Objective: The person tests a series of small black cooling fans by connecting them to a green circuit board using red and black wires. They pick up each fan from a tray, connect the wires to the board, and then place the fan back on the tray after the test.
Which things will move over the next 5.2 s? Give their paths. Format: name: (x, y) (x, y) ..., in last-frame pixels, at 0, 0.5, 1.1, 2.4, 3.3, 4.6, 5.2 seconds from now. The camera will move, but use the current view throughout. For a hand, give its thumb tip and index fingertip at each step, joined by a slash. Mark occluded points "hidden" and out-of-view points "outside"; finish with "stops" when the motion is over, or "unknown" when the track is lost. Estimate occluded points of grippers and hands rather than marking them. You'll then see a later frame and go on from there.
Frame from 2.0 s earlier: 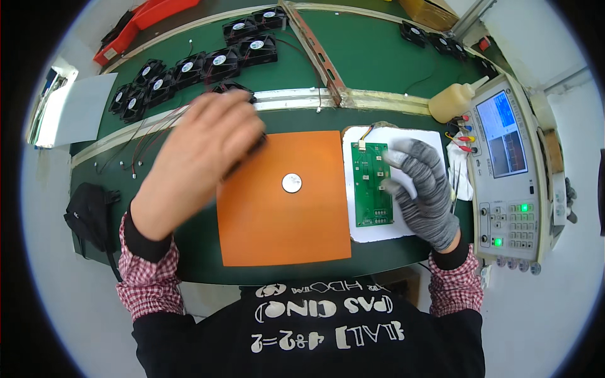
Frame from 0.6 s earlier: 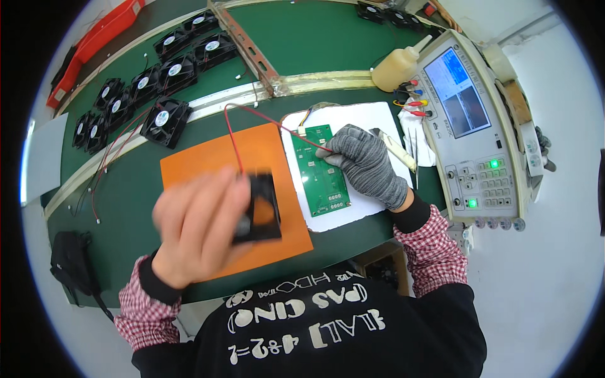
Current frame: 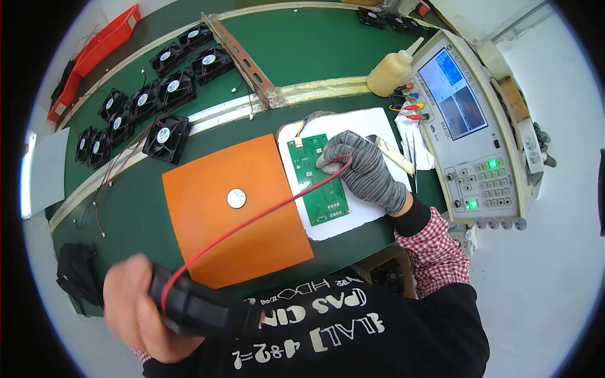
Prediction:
small black cooling fan: (203, 307) (319, 33) (378, 23) stops
small black cooling fan: (212, 62) (218, 121) (238, 206) (177, 295) (336, 18) stops
small black cooling fan: (168, 138) (168, 138) (168, 138) (168, 138) (193, 122) (256, 209) (227, 291)
left hand: (218, 284)/(159, 258) (286, 66)/outside (265, 192)/(217, 129) outside/(249, 293) (208, 140)/(188, 99) (263, 235)/(254, 197) (251, 261)/(220, 226)
right hand: (329, 170)/(328, 161) (338, 159)/(340, 152) (324, 267)/(307, 247) (336, 170)/(331, 162) (339, 163)/(343, 143) (334, 174)/(332, 163) (329, 173)/(330, 163)

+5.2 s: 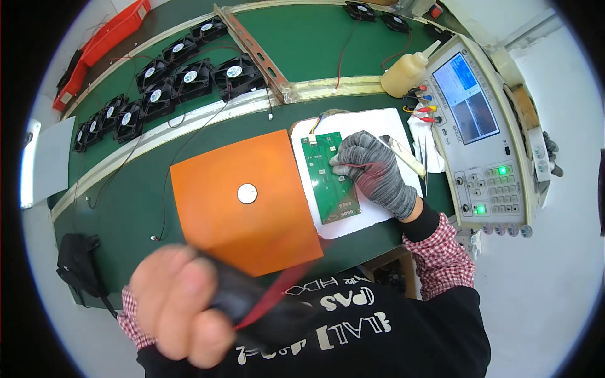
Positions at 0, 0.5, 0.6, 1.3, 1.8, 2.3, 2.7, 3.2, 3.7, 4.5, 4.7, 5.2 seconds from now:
small black cooling fan: (253, 304) (323, 12) (323, 12) (323, 12) (323, 12) (323, 12) (323, 12) (323, 12) (323, 12) hidden hidden hidden
small black cooling fan: (237, 76) (267, 80) (330, 103) (260, 205) (152, 127) (239, 200) (248, 208) (251, 210) (211, 314) (337, 5) stops
small black cooling fan: (193, 79) (193, 79) (193, 79) (193, 79) (193, 79) (193, 79) (193, 79) (193, 79) (193, 79) (236, 68) (247, 80) (285, 122)
left hand: (263, 263)/(234, 225) (264, 99)/(260, 48) (311, 140)/(306, 60) (252, 148)/(260, 172) (123, 102)/(141, 102) (257, 206)/(232, 149) (263, 247)/(251, 170) (261, 236)/(256, 180) (235, 350)/(232, 272) (234, 88)/(236, 42) (295, 145)/(306, 112) (288, 152)/(291, 107)
right hand: (337, 171)/(338, 162) (344, 171)/(345, 141) (337, 198)/(330, 156) (322, 203)/(318, 164) (350, 267)/(350, 258) (350, 161)/(345, 153) (346, 162)/(336, 152) (343, 168)/(333, 155) (346, 165)/(342, 160) (346, 167)/(349, 138) (325, 210)/(318, 154) (326, 201)/(320, 184)

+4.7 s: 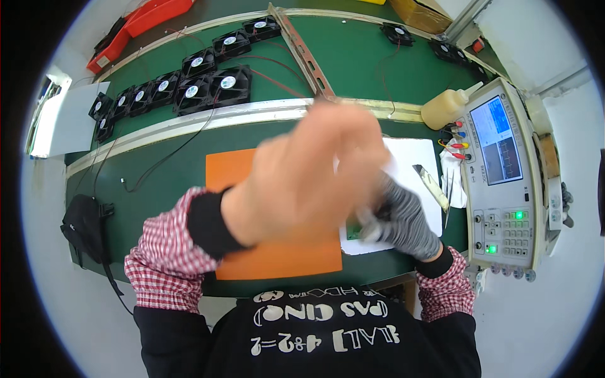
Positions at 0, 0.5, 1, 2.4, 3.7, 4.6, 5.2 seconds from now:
small black cooling fan: (296, 90) (331, 137) (340, 298) (299, 348) (451, 57) stops
small black cooling fan: (230, 86) (230, 86) (230, 86) (230, 86) (282, 239) (282, 246) (284, 245)
cream utility knife: (432, 187) (432, 187) (432, 187) (432, 187) (428, 181) (294, 231) (294, 242)
left hand: (343, 166)/(363, 141) (324, 166)/(334, 123) (320, 298)/(299, 264) outside/(301, 294) (292, 282)/(283, 196) (289, 270)/(281, 209) (290, 270)/(281, 211)
right hand: (354, 229)/(355, 174) (355, 219)/(353, 203) (337, 266)/(336, 192) (368, 192)/(367, 183) (431, 185)/(434, 172) (312, 244)/(304, 227) (317, 254)/(305, 233)

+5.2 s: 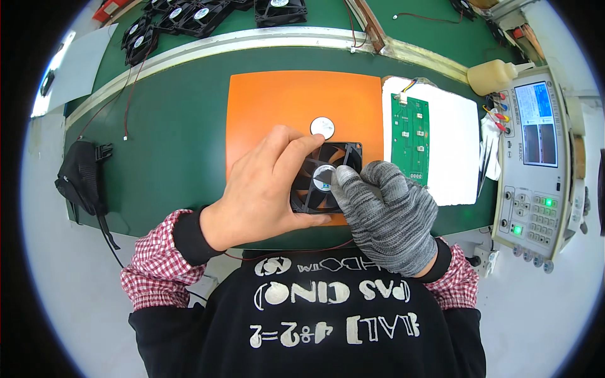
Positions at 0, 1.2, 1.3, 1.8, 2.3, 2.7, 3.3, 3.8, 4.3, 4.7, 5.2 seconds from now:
small black cooling fan: (324, 178) outside outside (324, 146) (327, 166) (334, 181) (471, 59) (448, 10) stops
small black cooling fan: (281, 9) (281, 9) (281, 9) (281, 9) (281, 9) (281, 9) (281, 9) (294, 43) (317, 104) (325, 138) (297, 275)
cream utility knife: (338, 175) (497, 160) stops
left hand: (316, 215)/(321, 139) (272, 41)/outside outside (324, 185)/(345, 102) (330, 195)/(355, 115) (331, 219)/(355, 140) (429, 70)/outside (364, 175)/(410, 162) (290, 115)/(331, 103) (320, 171)/(337, 95) (338, 243)/(362, 164)
right hand: (354, 197)/(345, 169) (407, 186)/(399, 162) (421, 167)/(416, 158) (411, 138)/(418, 131) (412, 139)/(417, 131) (408, 142)/(414, 131) (422, 136)/(426, 132) (412, 158)/(431, 107) (424, 138)/(422, 125) (409, 140)/(412, 131) (409, 145)/(412, 133)

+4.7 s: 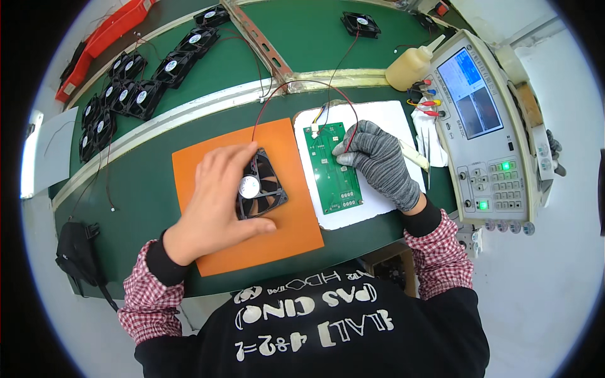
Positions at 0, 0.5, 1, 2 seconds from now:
small black cooling fan: (256, 185) (219, 296) (343, 231) (346, 12)
small black cooling fan: (174, 68) (174, 68) (174, 68) (153, 127)
left hand: (261, 213)/(253, 147) (251, 271)/(245, 212) (321, 195)/(325, 121) (179, 143)/(146, 85)
right hand: (340, 160)/(340, 151) (342, 165)/(342, 153) (345, 159)/(346, 151) (359, 149)/(353, 142)

